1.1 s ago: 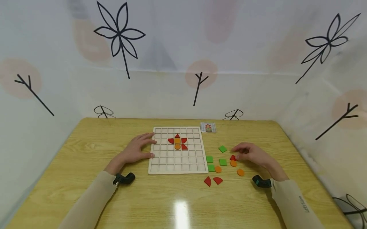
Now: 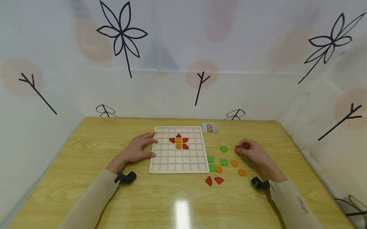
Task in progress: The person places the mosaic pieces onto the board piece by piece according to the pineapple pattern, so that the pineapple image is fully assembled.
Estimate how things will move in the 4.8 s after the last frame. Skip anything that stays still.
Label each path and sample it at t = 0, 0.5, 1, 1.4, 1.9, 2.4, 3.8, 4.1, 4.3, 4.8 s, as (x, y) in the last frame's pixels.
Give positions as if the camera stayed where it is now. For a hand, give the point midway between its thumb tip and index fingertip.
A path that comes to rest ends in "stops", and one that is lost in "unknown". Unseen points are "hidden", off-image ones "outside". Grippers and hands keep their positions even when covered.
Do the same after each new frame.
red quarter-circle mosaic piece: (237, 148) (224, 144) (203, 144) (186, 145) (180, 144) hidden (172, 147) stops
red quarter-circle mosaic piece: (219, 180) (219, 180) (216, 177) (214, 174) hidden hidden hidden hidden (214, 176) (214, 176)
right hand: (245, 149) (233, 143) unknown

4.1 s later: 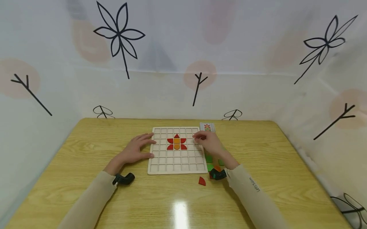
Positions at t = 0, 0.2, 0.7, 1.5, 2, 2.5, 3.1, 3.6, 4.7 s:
green square mosaic piece: (222, 149) (222, 149) (222, 149) (222, 148) (219, 149) (216, 147) (195, 148) hidden (177, 153)
right hand: (205, 139) (216, 140) (230, 144) (229, 148) (231, 150) (227, 147) (205, 147) unknown

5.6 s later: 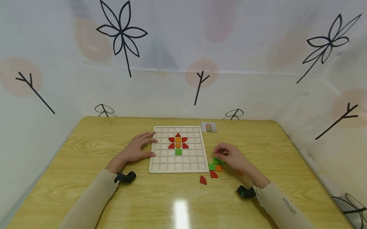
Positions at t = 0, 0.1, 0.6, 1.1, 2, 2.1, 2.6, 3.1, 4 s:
orange round mosaic piece: (234, 162) (234, 162) (234, 162) (234, 159) (225, 150) (221, 150) (199, 149) (188, 151) (186, 152)
right hand: (222, 155) (226, 156) (239, 160) (240, 159) (233, 149) (229, 149) (208, 149) (196, 151) (194, 152)

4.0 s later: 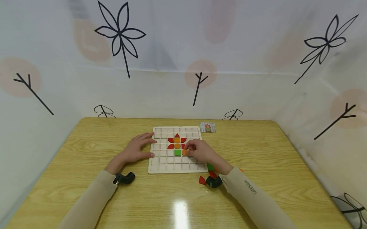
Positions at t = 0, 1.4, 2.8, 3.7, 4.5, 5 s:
orange round mosaic piece: (242, 170) hidden (238, 170) (222, 154) (187, 152) (175, 152)
right hand: (193, 152) (198, 151) (246, 171) (229, 154) (193, 153) (184, 152)

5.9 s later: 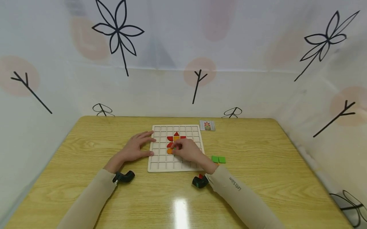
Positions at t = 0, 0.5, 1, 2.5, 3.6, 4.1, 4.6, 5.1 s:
orange round mosaic piece: (217, 167) (217, 167) (217, 167) (224, 165) (215, 159) (200, 153) (182, 156) (178, 157)
right hand: (179, 152) (183, 148) (203, 150) (230, 166) (222, 160) (207, 154) (189, 156) (186, 157)

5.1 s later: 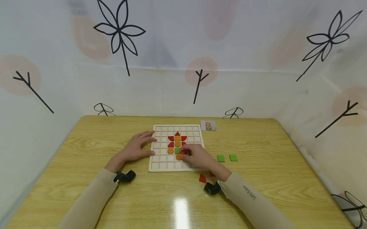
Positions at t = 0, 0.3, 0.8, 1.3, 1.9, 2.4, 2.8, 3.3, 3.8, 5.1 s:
green square mosaic piece: (233, 158) (233, 158) (233, 158) (233, 158) (233, 158) (232, 157) (234, 157) (231, 155) (215, 151) (187, 156)
right hand: (187, 157) (186, 157) (187, 156) (208, 150) (239, 153) (239, 158) (239, 157) (239, 155) (223, 151) (196, 155)

